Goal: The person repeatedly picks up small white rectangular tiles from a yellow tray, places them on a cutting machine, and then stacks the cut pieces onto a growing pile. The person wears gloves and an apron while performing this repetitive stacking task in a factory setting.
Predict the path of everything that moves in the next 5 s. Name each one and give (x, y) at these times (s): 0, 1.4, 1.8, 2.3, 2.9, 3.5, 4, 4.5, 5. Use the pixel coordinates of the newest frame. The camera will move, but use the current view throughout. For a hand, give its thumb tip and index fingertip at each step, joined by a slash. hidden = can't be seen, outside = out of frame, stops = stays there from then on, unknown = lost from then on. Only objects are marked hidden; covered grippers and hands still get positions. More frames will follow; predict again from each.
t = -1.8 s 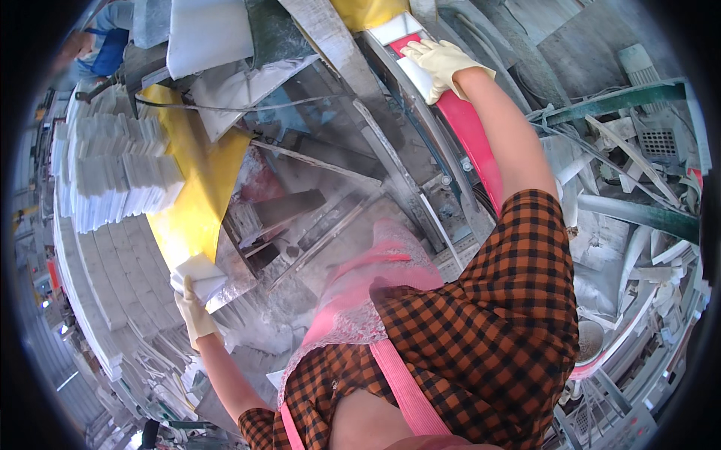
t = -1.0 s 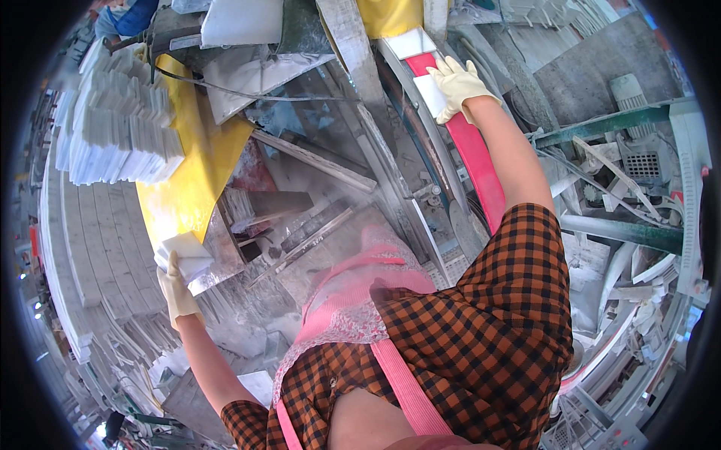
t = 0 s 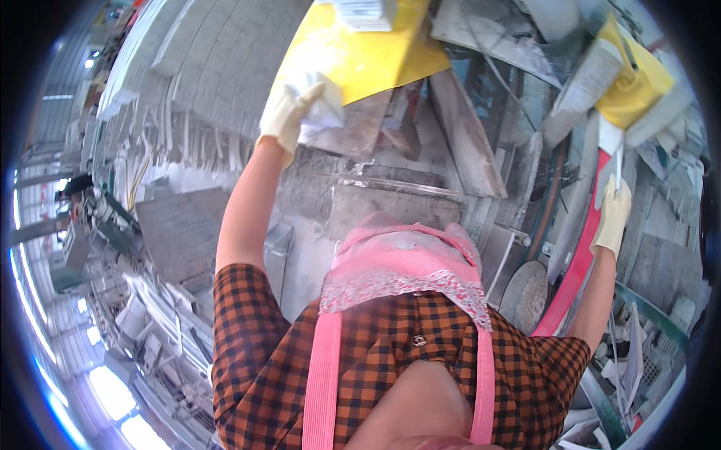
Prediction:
stack of white square tiles: (319, 101) (315, 98) (326, 86) (315, 91) (306, 104) (313, 96) (301, 98) (299, 100) (310, 98)
white square tiles: (618, 171) (333, 99) hidden hidden hidden hidden hidden hidden hidden
few white square tiles: (608, 137) (608, 137) (608, 137) (608, 137) (608, 137) (608, 137) (608, 137) (606, 164) (607, 177)
left hand: (320, 84)/(306, 81) (320, 85)/(318, 82) (341, 91)/(310, 67) (322, 107)/(283, 69) (309, 118)/(287, 105) (320, 102)/(283, 77) (305, 101)/(274, 78) (304, 103)/(273, 83) (316, 101)/(279, 78)
right hand: (606, 169)/(606, 172) (332, 127)/(351, 88) (319, 132)/(347, 96) (326, 58)/(321, 57) (315, 84)/(303, 73) (499, 78)/(503, 67) (597, 183)/(607, 168) (587, 122)/(610, 131) (589, 164)/(610, 162)

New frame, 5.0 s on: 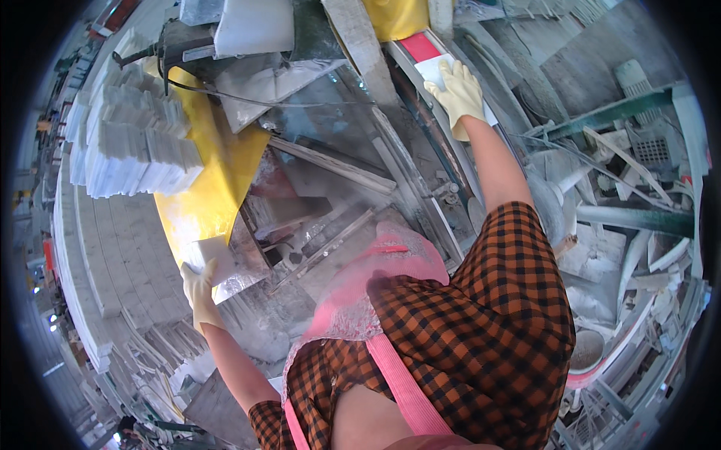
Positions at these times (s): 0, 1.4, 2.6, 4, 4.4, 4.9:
stack of white square tiles: (211, 259) (208, 252) (212, 252) (203, 245) (216, 239) (200, 267)
few white square tiles: (444, 81) (484, 144) (433, 121) (201, 244) hidden hidden
left hand: (213, 260)/(182, 263) (209, 252)/(187, 253) (221, 244)/(204, 253) (236, 248)/(216, 257) (240, 244)/(230, 248) (185, 277)/(202, 262)
right hand: (428, 85)/(443, 61) (489, 173)/(492, 140) (448, 97)/(451, 95) (210, 227)/(206, 224) (212, 225)/(209, 221) (219, 260)/(219, 245)

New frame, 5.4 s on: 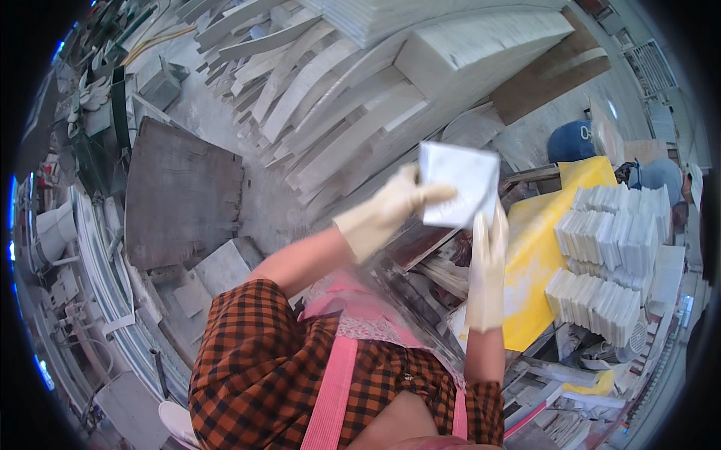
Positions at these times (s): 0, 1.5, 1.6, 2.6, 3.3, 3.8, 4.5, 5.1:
stack of white square tiles: (457, 184) (407, 84) (407, 85) (407, 88) (406, 85) (401, 81) stops
long thin stone strip: hidden (349, 84) (349, 84) (357, 99) (361, 80) (352, 81) (355, 67) (348, 79)
left hand: (451, 192)/(443, 176) (359, 113)/(361, 129) (360, 116)/(363, 132) (357, 111)/(355, 118) (364, 99)/(374, 112) (365, 101)/(369, 114) (360, 78)/(370, 98) (379, 87)/(378, 105)
right hand: (481, 215)/(489, 190) (418, 94)/(439, 92) (419, 94)/(439, 92) (422, 90)/(432, 90) (423, 89)/(431, 94) (417, 105)/(454, 89) (437, 106)/(445, 82) (471, 72)/(467, 67)

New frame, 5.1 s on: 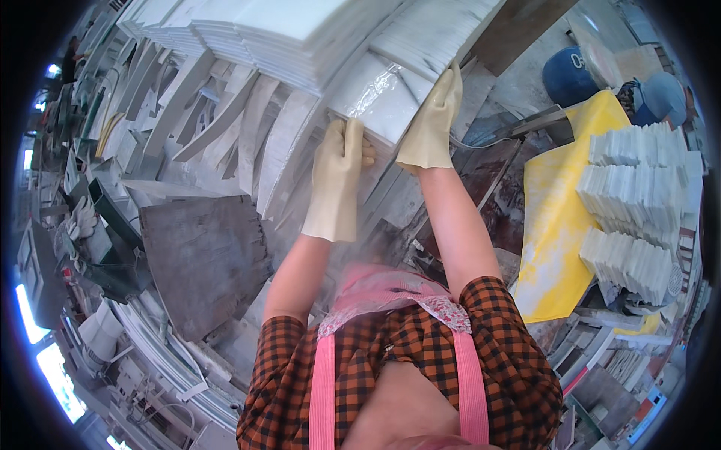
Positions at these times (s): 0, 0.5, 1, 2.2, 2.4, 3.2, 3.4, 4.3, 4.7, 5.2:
small bunch of white tiles: hidden hidden hidden hidden hidden (589, 370) (589, 370) (583, 354) (596, 357) (594, 347)
left hand: (356, 120)/(361, 135) (344, 137)/(350, 140) (341, 139)/(348, 139) (380, 207)/(384, 201) (434, 251)/(436, 248) (548, 367)/(546, 360) (556, 379)/(554, 372) (554, 361)/(551, 355) (550, 362)/(547, 352) (536, 352)/(531, 345)
right hand: (452, 70)/(444, 56) (402, 84)/(409, 46) (476, 104)/(475, 84) (506, 185)/(498, 169) (538, 255)/(533, 237) (541, 382)/(546, 382) (548, 391)/(552, 388) (573, 365)/(585, 356) (587, 368)/(590, 363) (586, 351)/(593, 344)

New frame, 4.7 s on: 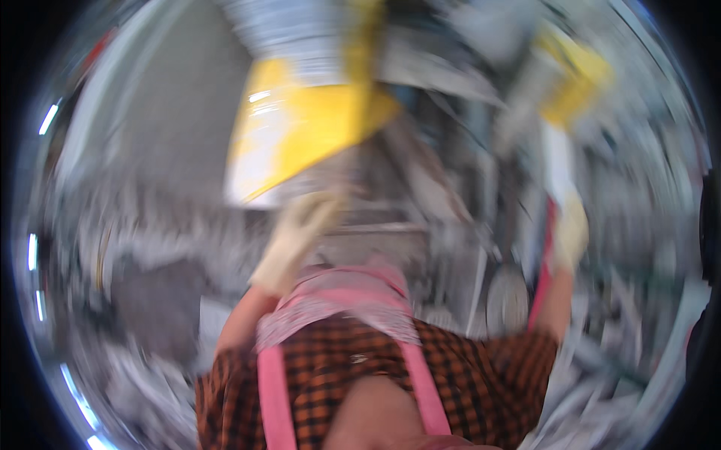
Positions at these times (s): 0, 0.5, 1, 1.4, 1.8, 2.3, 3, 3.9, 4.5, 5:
small bunch of white tiles: (559, 178) (558, 174) (568, 182) (269, 133) (107, 159) (108, 154) (113, 150) stops
single white square tile: hidden hidden hidden hidden hidden hidden hidden (175, 112) (207, 157) (392, 171)
left hand: (334, 209)/(338, 202) (313, 211)/(317, 210) (351, 204)/(359, 202) (244, 142)/(276, 124) (105, 154)/(122, 139) (108, 151)/(125, 147) (117, 155)/(125, 156) (117, 154)/(126, 157) (184, 170)/(205, 163) (361, 191)/(358, 168)
right hand: (563, 206)/(566, 196) (555, 189)/(558, 175) (560, 174)/(569, 173) (276, 147)/(279, 116) (119, 155)/(110, 151) (118, 150)/(114, 145) (128, 136)/(115, 139) (174, 115)/(179, 110) (217, 160)/(219, 158) (395, 180)/(395, 174)

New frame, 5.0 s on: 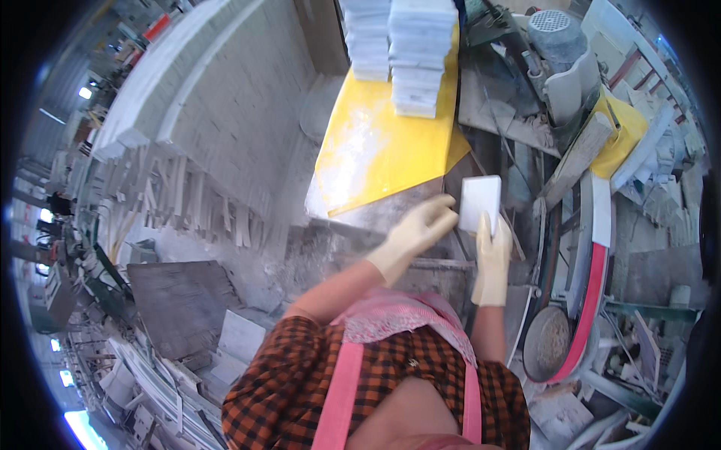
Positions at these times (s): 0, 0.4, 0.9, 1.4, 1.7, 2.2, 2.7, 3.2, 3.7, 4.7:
single white square tile: (480, 204) (470, 205) (373, 154) (369, 162) (373, 168) (379, 159) (396, 150) (409, 154) (375, 160) (361, 159)
several white square tiles: (602, 219) (602, 219) (602, 219) (598, 219) (596, 213) (593, 217) (594, 243) (601, 260) (595, 262) (592, 250)
left hand: (454, 218)/(446, 197) (468, 222)/(464, 211) (380, 135)/(374, 149) (375, 145)/(372, 154) (378, 151)/(367, 159) (388, 149)/(386, 155) (398, 147)/(393, 148) (408, 149)/(415, 157) (384, 144)/(379, 152) (368, 140)/(366, 149)
right hand: (485, 212)/(480, 207) (475, 244)/(482, 225) (594, 285)/(596, 279) (584, 189)/(597, 187) (586, 179)/(602, 182) (588, 197)/(600, 195) (591, 221)/(595, 213) (588, 289)/(596, 281) (574, 310)/(590, 295) (588, 266)/(597, 245)

